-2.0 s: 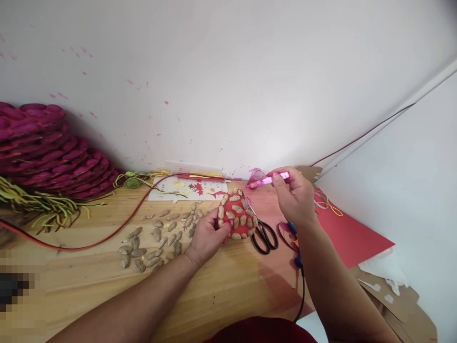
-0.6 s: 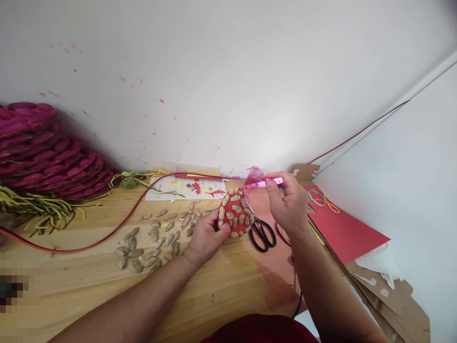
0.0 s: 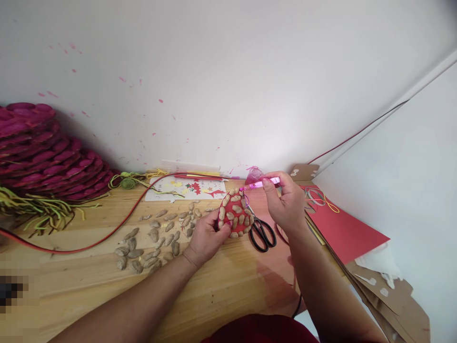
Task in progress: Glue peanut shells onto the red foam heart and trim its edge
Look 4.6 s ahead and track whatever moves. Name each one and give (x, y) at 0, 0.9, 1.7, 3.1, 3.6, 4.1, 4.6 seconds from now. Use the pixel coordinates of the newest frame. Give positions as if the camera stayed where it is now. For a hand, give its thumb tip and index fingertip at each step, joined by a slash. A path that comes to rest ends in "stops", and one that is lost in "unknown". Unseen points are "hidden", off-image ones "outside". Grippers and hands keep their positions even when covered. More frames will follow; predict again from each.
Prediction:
pink and white paintbrush: (261, 184) (260, 191) (257, 195) (261, 186) (261, 185) (263, 184) (251, 192)
right hand: (265, 179)/(262, 180) (263, 187)/(259, 189) (257, 194)/(253, 194) (266, 182)/(263, 183) (268, 179)/(264, 181) (268, 179)/(264, 181) (250, 192)/(247, 195)

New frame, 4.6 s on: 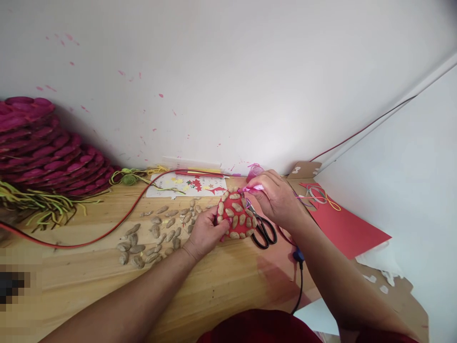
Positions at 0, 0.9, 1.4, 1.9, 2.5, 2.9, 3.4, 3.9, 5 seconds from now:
pink and white paintbrush: (253, 189) (255, 194) (258, 197) (259, 198) (258, 195) (259, 195) (259, 196) (274, 166) (264, 168)
right hand: (252, 189)/(249, 192) (254, 195)/(250, 197) (258, 198)/(255, 200) (260, 196)/(257, 197) (259, 197)/(255, 197) (259, 197)/(255, 196) (260, 196)/(255, 197) (273, 160)/(272, 165) (259, 165)/(260, 170)

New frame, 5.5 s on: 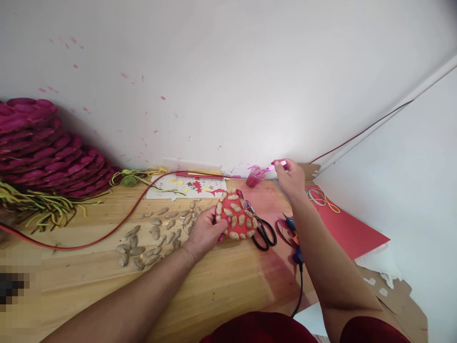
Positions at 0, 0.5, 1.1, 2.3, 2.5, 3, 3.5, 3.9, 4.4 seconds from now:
pink and white paintbrush: (273, 167) (263, 191) stops
right hand: (275, 162)/(271, 166) (268, 187)/(264, 187) stops

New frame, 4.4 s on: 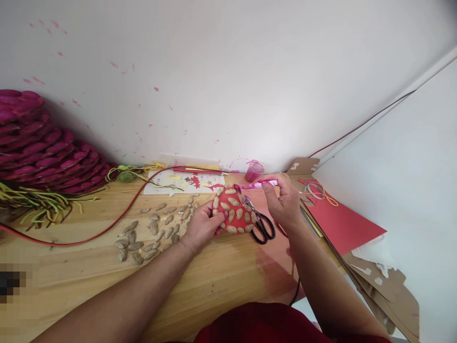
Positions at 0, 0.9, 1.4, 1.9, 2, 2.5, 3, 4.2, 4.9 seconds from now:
pink and white paintbrush: (260, 185) (250, 196) (253, 196) (255, 194) stops
right hand: (265, 182)/(261, 182) (250, 196)/(247, 197) (252, 195)/(250, 197) (254, 193)/(251, 194) (255, 193)/(252, 194) (255, 193)/(252, 194) (259, 190)/(255, 192) stops

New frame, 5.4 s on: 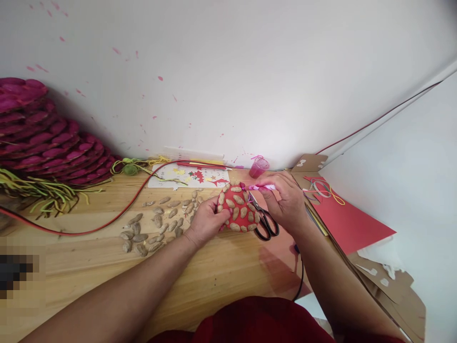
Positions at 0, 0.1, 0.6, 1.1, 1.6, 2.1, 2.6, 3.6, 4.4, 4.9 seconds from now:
pink and white paintbrush: (259, 188) (258, 188) (262, 190) (261, 188) (263, 187) (282, 157) (266, 162) (266, 175) (260, 181) (263, 185)
right hand: (260, 187)/(257, 187) (261, 189)/(257, 189) (262, 188)/(258, 189) (261, 187)/(258, 188) (266, 185)/(262, 186) (285, 154)/(282, 155) (261, 158)/(262, 164) (275, 169)/(269, 170) (267, 177)/(262, 176) (266, 182)/(260, 181)

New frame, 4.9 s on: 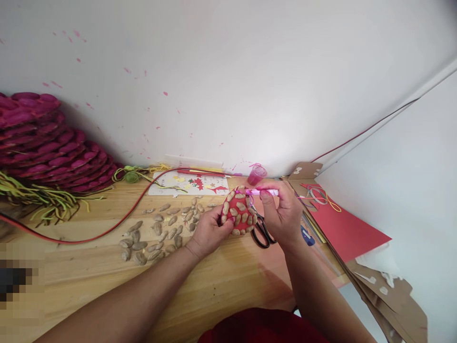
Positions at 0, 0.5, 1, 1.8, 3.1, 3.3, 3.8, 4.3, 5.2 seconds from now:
pink and white paintbrush: (261, 192) (262, 192) (263, 195) (262, 195) (255, 194) (253, 196) (251, 198) (256, 194) (255, 193)
right hand: (264, 190)/(258, 189) (266, 191)/(260, 190) (265, 194)/(261, 192) (264, 193)/(260, 193) (259, 195)/(254, 194) (255, 197)/(250, 195) (254, 200)/(249, 197) (259, 195)/(254, 193) (260, 192)/(255, 190)

